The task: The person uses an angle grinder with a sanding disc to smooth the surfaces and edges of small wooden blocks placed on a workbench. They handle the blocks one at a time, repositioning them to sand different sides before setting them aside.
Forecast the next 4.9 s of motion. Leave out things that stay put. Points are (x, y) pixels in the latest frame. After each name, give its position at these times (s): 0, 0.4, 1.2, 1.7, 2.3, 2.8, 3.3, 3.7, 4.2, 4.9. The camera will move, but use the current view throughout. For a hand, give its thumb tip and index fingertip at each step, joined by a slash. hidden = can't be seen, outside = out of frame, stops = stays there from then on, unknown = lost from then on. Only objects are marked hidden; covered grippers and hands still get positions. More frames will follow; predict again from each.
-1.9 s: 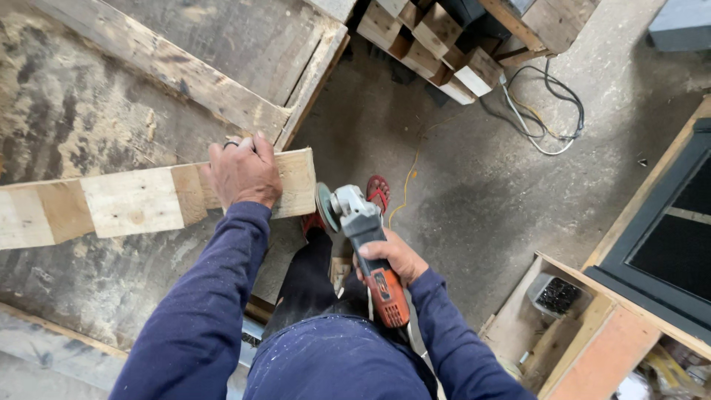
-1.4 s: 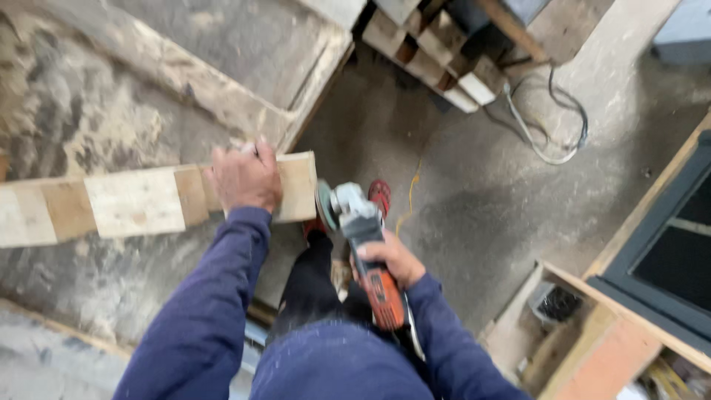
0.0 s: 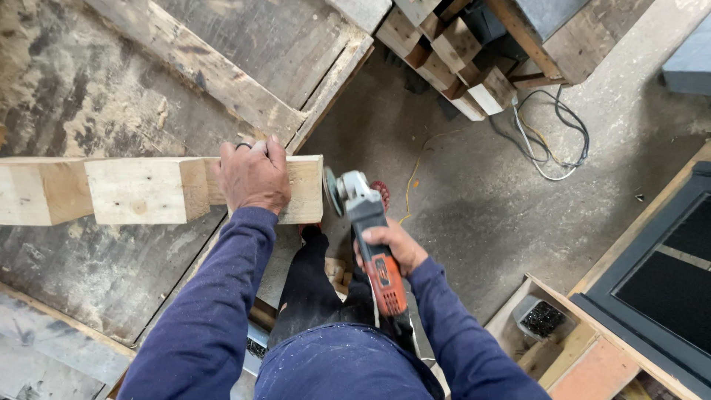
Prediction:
orange and grey angle grinder: (372, 237) (369, 247) (366, 253) (357, 275) (375, 241) (324, 214) (287, 192) (349, 189) (399, 221) (313, 274)
pale plank with three wooden blocks: (138, 191) (136, 192) (137, 194) (133, 196) (127, 197) (147, 182) (133, 177) (103, 131) (106, 124) (104, 106)
left hand: (275, 138)/(271, 156) (274, 138)/(272, 155) (275, 139)/(274, 154) (274, 135)/(273, 157) (255, 137)/(251, 135) (187, 223)/(155, 145) (169, 202)/(106, 133) (112, 98)/(32, 115) (235, 265)/(264, 182) (303, 142)/(294, 121)
right hand: (366, 235)/(360, 234) (366, 245)/(359, 240) (360, 253)/(354, 248) (352, 277)/(343, 264) (372, 244)/(364, 239) (320, 220)/(313, 216) (282, 201)/(279, 188) (345, 195)/(336, 183) (399, 224)/(389, 207) (306, 275)/(301, 262)

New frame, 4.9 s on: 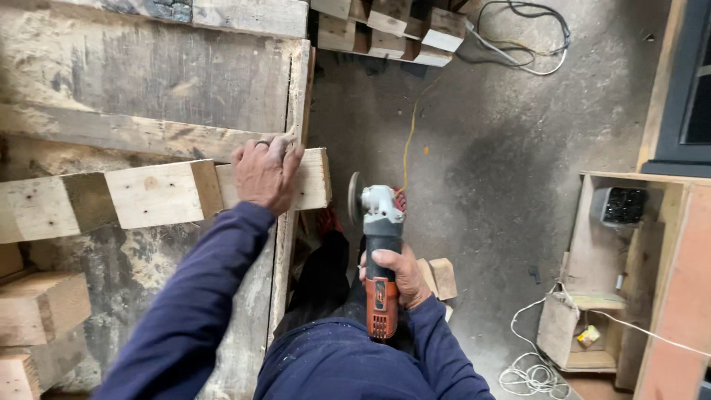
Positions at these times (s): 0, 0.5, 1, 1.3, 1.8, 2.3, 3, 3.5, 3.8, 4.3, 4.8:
orange and grey angle grinder: (382, 251) (369, 258) (368, 261) (369, 258) (377, 245) (375, 221) (376, 250) (375, 222) (375, 232) (372, 241) (372, 227)
left hand: (311, 141)/(295, 131) (301, 143)/(296, 155) (299, 147)/(294, 159) (300, 146)/(294, 158) stops
right hand: (376, 253)/(366, 248) (361, 255)/(358, 250) (360, 262)/(355, 258) (363, 257)/(358, 256) (369, 245)/(364, 244) (370, 222)/(364, 222) (372, 251)/(367, 248) (370, 225)/(365, 227) (369, 232)/(364, 236) (365, 244)/(361, 236) (363, 230)/(358, 226)

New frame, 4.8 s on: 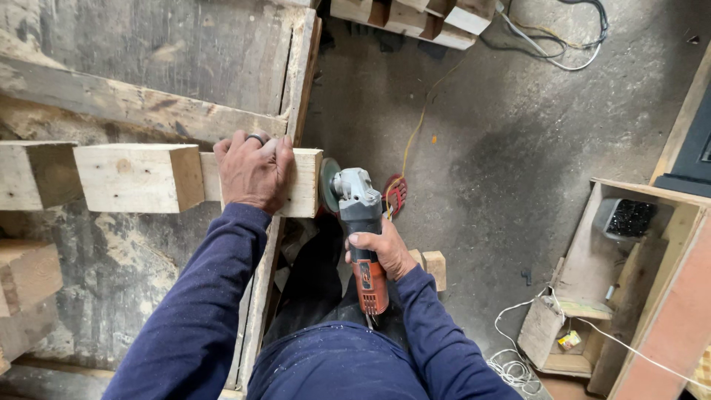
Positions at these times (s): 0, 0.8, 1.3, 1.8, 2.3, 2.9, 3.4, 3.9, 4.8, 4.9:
orange and grey angle grinder: (363, 233) (362, 222) (367, 222) (364, 230) (363, 233) (363, 242) (359, 267) (364, 242) (371, 245) (380, 251)
left hand: (292, 132)/(284, 146) (291, 132)/(282, 146) (292, 132)/(284, 144) (290, 133)/(282, 148) (291, 133)/(284, 146) (292, 127)/(285, 142) (291, 133)/(285, 146) (294, 131)/(284, 148) (262, 119)/(256, 107) (241, 120)/(234, 106)
right hand: (353, 237)/(349, 229) (355, 225)/(350, 218) (357, 221)/(354, 218) (357, 236)/(351, 226) (354, 239)/(353, 233) (355, 247)/(351, 243) (351, 275)/(345, 264) (357, 246)/(353, 242) (359, 251)/(361, 233) (366, 268)/(370, 242)

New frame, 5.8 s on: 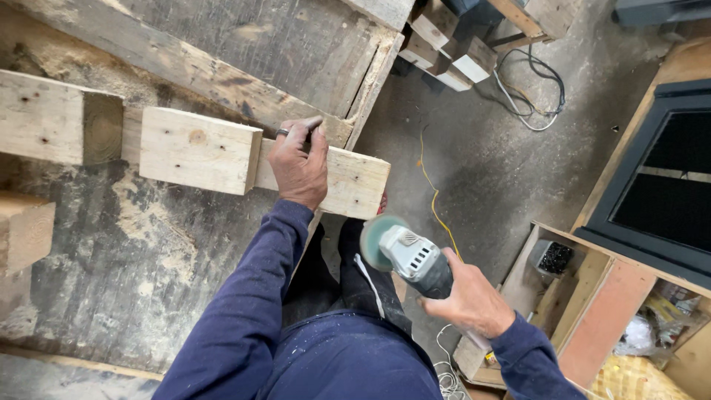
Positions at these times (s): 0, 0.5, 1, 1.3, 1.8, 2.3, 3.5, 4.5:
orange and grey angle grinder: (428, 272) (452, 239) (484, 196) (500, 194) (511, 164) (543, 163) (600, 176) (571, 91)
pale plank with three wooden blocks: (197, 151) (206, 161) (206, 161) (206, 161) (201, 140) (419, 106) outside outside
left hand: (319, 123)/(319, 114) (417, 337)/(406, 280) (463, 280)/(443, 237) (372, 233)/(340, 183) (230, 191)/(276, 109) (416, 156)/(434, 67) (498, 26)/(519, 12) (511, 70)/(502, 67)
right hand: (426, 302)/(433, 262) (452, 244)/(439, 234) (496, 182)/(462, 182) (502, 195)/(481, 185) (509, 163)/(496, 158) (550, 153)/(532, 157) (559, 163)/(556, 165) (556, 83)/(547, 73)

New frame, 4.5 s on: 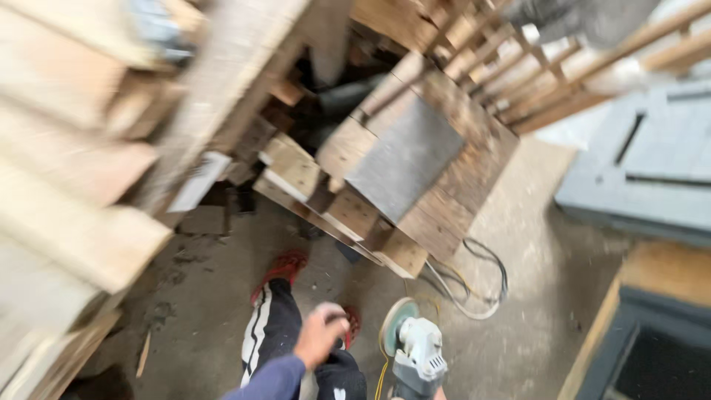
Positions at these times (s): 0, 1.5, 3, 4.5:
orange and grey angle grinder: (416, 372) outside outside outside
right hand: (391, 362)/(400, 330) outside outside outside

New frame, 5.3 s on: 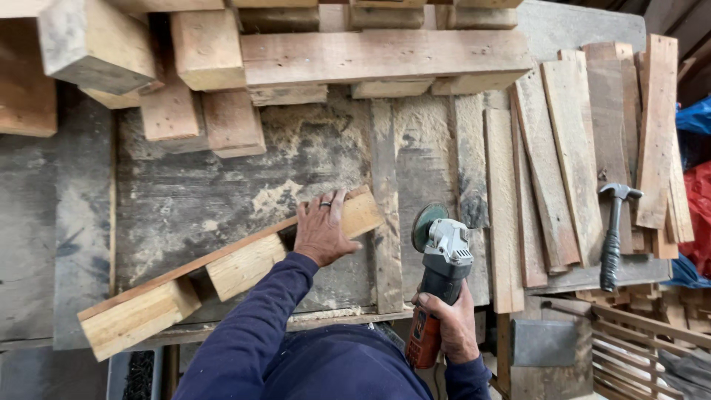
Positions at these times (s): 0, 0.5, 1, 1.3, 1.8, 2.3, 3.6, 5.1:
orange and grey angle grinder: (439, 287) (326, 288) (297, 262) (305, 242) (279, 259) (224, 337) (165, 374) (198, 321)
left hand: (362, 241)/(340, 181) (338, 305)/(343, 286) (327, 347)/(284, 283) (337, 330)/(312, 295) (298, 349)/(280, 313) outside/(211, 352) (162, 378)/(175, 359) (188, 324)/(199, 313)
right hand: (424, 294)/(435, 274) (314, 316)/(331, 280) (304, 285)/(303, 257) (305, 269)/(307, 260) (272, 286)/(281, 268) (225, 379)/(245, 328) outside/(196, 352) (228, 361)/(234, 294)

